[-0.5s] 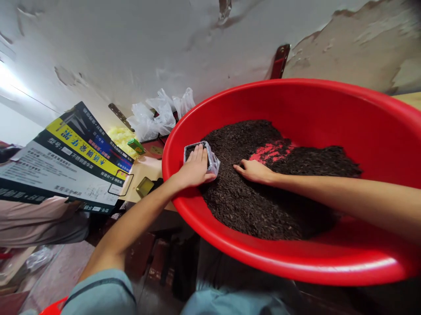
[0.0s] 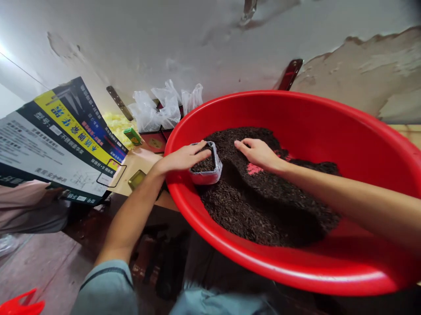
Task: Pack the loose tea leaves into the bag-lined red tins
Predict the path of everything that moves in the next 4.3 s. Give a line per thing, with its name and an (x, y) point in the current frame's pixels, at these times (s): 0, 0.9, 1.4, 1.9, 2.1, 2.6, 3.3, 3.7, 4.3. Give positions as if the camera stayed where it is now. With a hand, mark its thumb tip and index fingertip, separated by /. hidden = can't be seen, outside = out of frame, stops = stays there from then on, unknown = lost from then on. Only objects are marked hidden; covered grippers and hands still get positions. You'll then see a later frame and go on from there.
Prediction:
clear plastic liner bag: (210, 163) (197, 153) (197, 163) (213, 161) (213, 161) (206, 165) (206, 165) (195, 157) (200, 160)
left hand: (211, 153)/(209, 142) (180, 133)/(189, 134) (196, 143)/(193, 137) (216, 181)/(215, 153) (214, 180)/(211, 151) (201, 144)/(196, 135) (175, 133)/(184, 133) (178, 134)/(187, 133) (197, 155)/(190, 142)
right hand: (232, 142)/(239, 154) (182, 176)/(192, 150) (193, 164)/(191, 144) (239, 164)/(241, 161) (236, 163)/(238, 163) (235, 163)/(236, 174) (184, 157)/(191, 158) (192, 179)/(193, 153) (206, 173)/(197, 150)

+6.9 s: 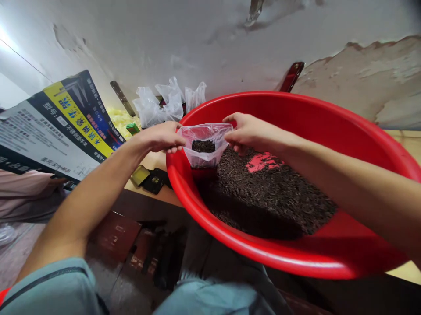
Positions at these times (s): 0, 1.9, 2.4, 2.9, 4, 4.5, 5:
red square tea tin: (205, 171) (204, 169) (208, 165) (204, 163) (207, 170) (208, 163) (205, 164)
clear plastic liner bag: (205, 144) (209, 136) (209, 136) (205, 142) (204, 143) (215, 157) (220, 172)
left hand: (191, 147)/(191, 144) (195, 170)/(198, 153) unknown

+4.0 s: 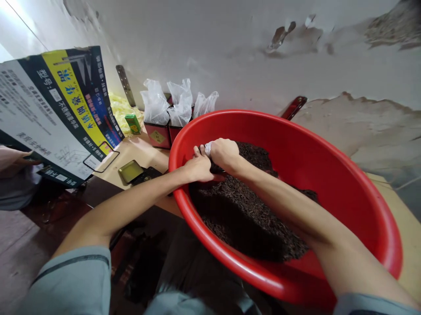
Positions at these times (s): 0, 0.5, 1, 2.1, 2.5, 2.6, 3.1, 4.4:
red square tea tin: (207, 179) (208, 172) (206, 172) (213, 167) (206, 168) (209, 167) (207, 169) (206, 170)
clear plastic liner bag: (208, 151) (216, 166) (221, 181) (213, 147) (216, 163) (216, 154) (211, 149) (203, 159)
left hand: (223, 181)/(209, 147) (199, 172)/(218, 150) (203, 156)/(224, 153) (207, 170)/(210, 148) (200, 158)/(208, 152) (200, 163)/(211, 154) (217, 156)/(215, 150) (201, 154)/(204, 151)
right hand: (209, 149)/(213, 154) (208, 157)/(211, 159) (205, 183)/(198, 183) (215, 144)/(217, 137) (203, 154)/(196, 135) (203, 151)/(201, 132) (205, 154)/(208, 140) (195, 166)/(206, 133)

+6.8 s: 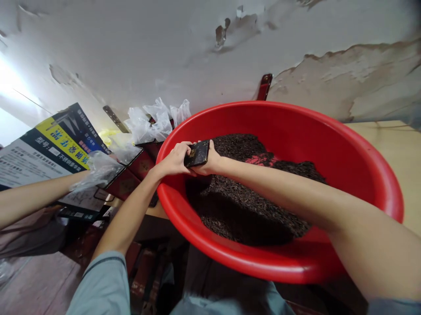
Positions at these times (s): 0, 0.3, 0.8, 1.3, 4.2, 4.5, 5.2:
red square tea tin: (201, 171) (203, 174) (204, 177) (204, 178) (356, 118) stops
black square tin lid: (198, 154) (202, 160) (204, 165) (205, 165) (356, 107) stops
left hand: (196, 177)/(191, 157) (198, 179)/(195, 160) (197, 178)/(206, 151) (200, 176)/(205, 152) (327, 59)/(357, 54) (169, 102)/(179, 104) (136, 158)/(137, 154)
right hand: (187, 169)/(185, 158) (206, 177)/(205, 150) (197, 173)/(206, 146) (199, 174)/(205, 149) unknown

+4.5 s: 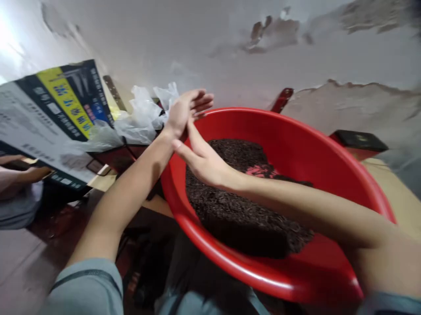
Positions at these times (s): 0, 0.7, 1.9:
red square tea tin: (141, 153) (144, 149) (197, 171)
clear plastic liner bag: (135, 129) (135, 121) (198, 146)
left hand: (196, 88)/(206, 93) (137, 142)/(137, 138) (190, 138)/(190, 139)
right hand: (169, 140)/(181, 112) (148, 137)/(149, 139) (209, 142)/(213, 140)

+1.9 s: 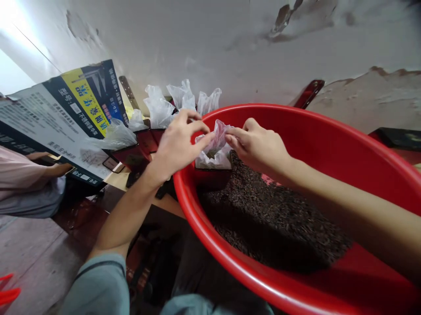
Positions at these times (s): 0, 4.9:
clear plastic liner bag: (214, 145) (220, 166)
left hand: (207, 136)/(206, 138) (216, 173)/(220, 172)
right hand: (227, 141)/(231, 139) (222, 185)/(224, 173)

